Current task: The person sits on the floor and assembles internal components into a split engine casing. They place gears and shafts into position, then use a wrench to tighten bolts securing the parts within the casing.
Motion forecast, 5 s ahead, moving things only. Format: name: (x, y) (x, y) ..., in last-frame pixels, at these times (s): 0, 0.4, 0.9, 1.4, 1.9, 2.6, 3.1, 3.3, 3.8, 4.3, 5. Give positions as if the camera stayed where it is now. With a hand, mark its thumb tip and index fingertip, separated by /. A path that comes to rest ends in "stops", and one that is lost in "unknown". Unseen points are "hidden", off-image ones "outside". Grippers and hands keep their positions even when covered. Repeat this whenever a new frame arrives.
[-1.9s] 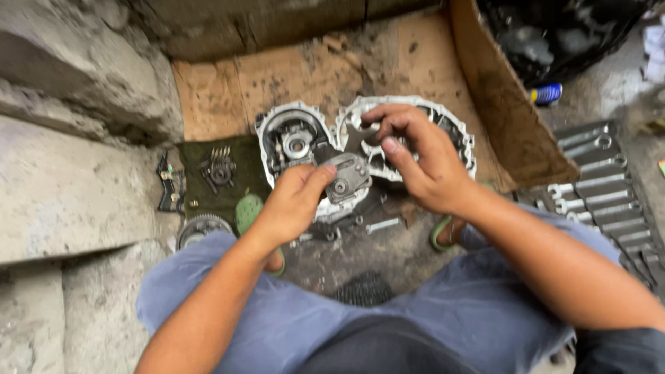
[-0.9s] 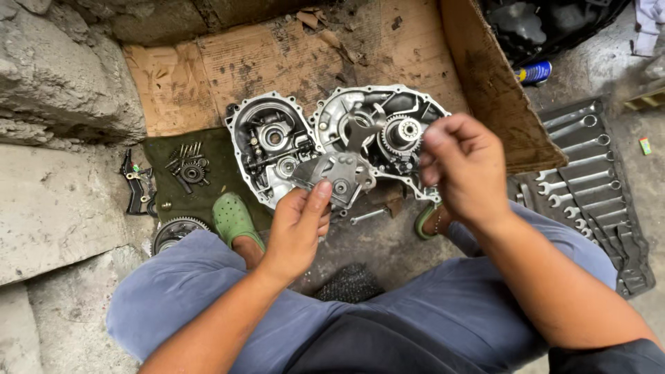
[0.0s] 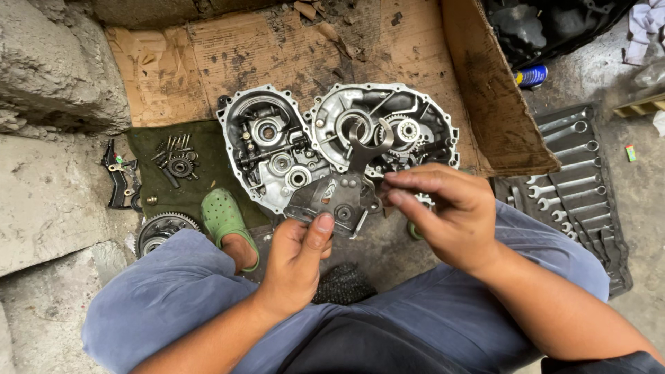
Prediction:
dark metal shift fork with bracket: (342, 195) (345, 195) (345, 195) (345, 196) (345, 204) (346, 206) (347, 205) (346, 206) (365, 212) (360, 211) (357, 206)
left hand: (326, 222)/(315, 257) (330, 220)/(323, 254) (326, 218)/(327, 249) (330, 227)/(337, 243) (347, 234)/(360, 221) (334, 231)/(348, 248) (332, 229)/(345, 243) (327, 222)/(333, 238) (354, 216)/(353, 232) (352, 216)/(351, 228) (361, 225)/(351, 234)
right hand: (397, 195)/(398, 179) (382, 207)/(394, 194) (374, 215)/(374, 200) (381, 207)/(378, 204) (380, 202)/(379, 200) (391, 208)/(382, 198) (384, 210)/(376, 198) (385, 202)/(374, 192) (400, 155)/(375, 159) (379, 142)/(361, 161) (350, 153)/(346, 171)

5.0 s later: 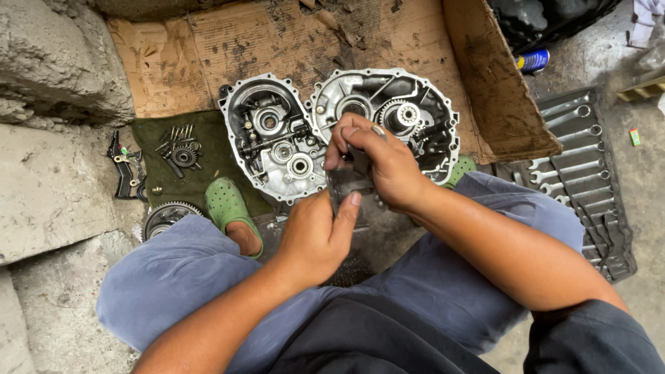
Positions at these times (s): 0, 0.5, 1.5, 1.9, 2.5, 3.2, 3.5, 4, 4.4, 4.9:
dark metal shift fork with bracket: (354, 181) (331, 165) (330, 160) (336, 173) (350, 192) (336, 164) (329, 152) (325, 160) (328, 164) (322, 154)
left hand: (358, 198)/(349, 209) (318, 157)/(309, 169) (313, 147)/(305, 168) (319, 163)/(311, 179) (344, 193)/(324, 204) (321, 156)/(310, 172) (316, 143)/(305, 167) (311, 151)/(305, 170) (319, 159)/(307, 178) (310, 144)/(299, 163)
right hand: (347, 129)/(343, 147) (352, 118)/(351, 128) (350, 127)/(357, 137) (343, 140)/(354, 147) (337, 153)/(353, 160) (348, 125)/(356, 138) (350, 120)/(357, 136) (338, 134)/(352, 144) (335, 135)/(348, 143) (326, 120)/(329, 122)

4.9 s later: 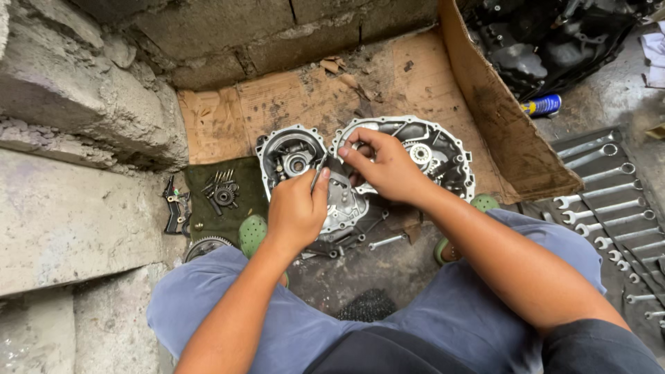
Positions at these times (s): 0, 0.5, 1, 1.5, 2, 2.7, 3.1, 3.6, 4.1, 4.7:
dark metal shift fork with bracket: (337, 181) (338, 170) (348, 186) (312, 159) (318, 166) (357, 176) (363, 165) (348, 160) (336, 168) (325, 209)
left hand: (327, 172)/(318, 189) (328, 163)/(321, 182) (340, 181)/(329, 197) (298, 155)/(294, 172) (305, 162)/(306, 172) (347, 163)/(358, 183) (344, 150)/(362, 171) (327, 147)/(353, 175) (329, 170)/(321, 181) (329, 226)/(320, 216)
right hand: (340, 152)/(343, 155) (343, 142)/(346, 145) (342, 156)/(347, 162) (355, 131)/(351, 105) (361, 149)/(346, 146) (349, 131)/(341, 146) (366, 109)/(349, 128) (379, 121)/(381, 133) (378, 141)/(376, 148) (342, 199)/(339, 195)

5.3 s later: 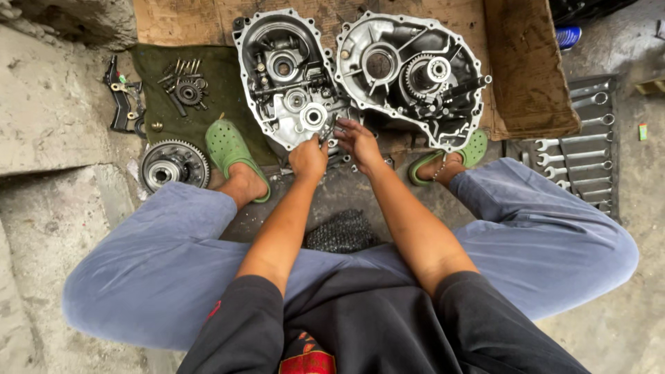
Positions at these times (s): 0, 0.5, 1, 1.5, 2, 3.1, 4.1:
left hand: (331, 139)/(319, 134) (335, 135)/(330, 124) (336, 139)/(332, 122) (336, 139)/(334, 115) (337, 136)/(334, 117) (339, 135)/(334, 114) (339, 143)/(336, 112)
right hand: (342, 124)/(333, 111) (345, 121)/(345, 111) (343, 122)/(344, 115) (340, 117)/(344, 115) (329, 123)/(344, 113) (354, 122)/(353, 115) (346, 124)/(341, 116)

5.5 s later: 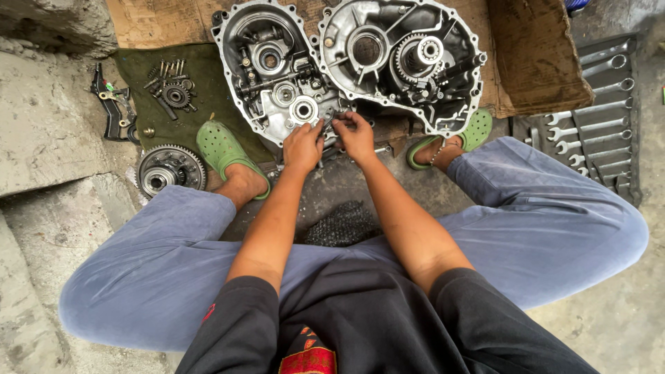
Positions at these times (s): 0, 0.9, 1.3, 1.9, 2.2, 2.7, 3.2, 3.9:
right hand: (330, 115)/(333, 110) (345, 117)/(337, 106) (362, 115)/(355, 103) (338, 117)/(339, 102) stops

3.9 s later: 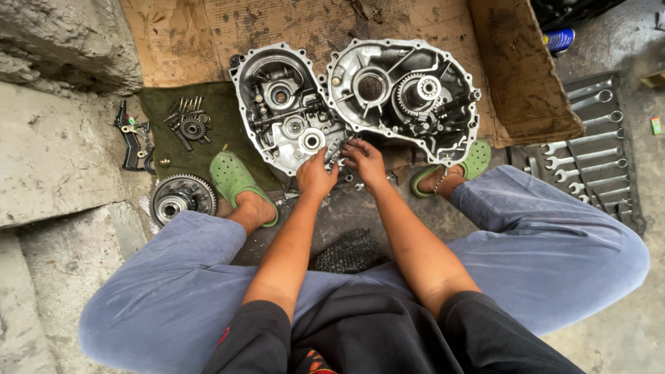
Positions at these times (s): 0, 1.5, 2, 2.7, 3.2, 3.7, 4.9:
left hand: (338, 160)/(326, 143) (335, 161)/(333, 149) (335, 161)/(333, 149) (336, 161)/(333, 152) (337, 161)/(331, 151) (337, 154)/(327, 149) (332, 173)/(329, 164)

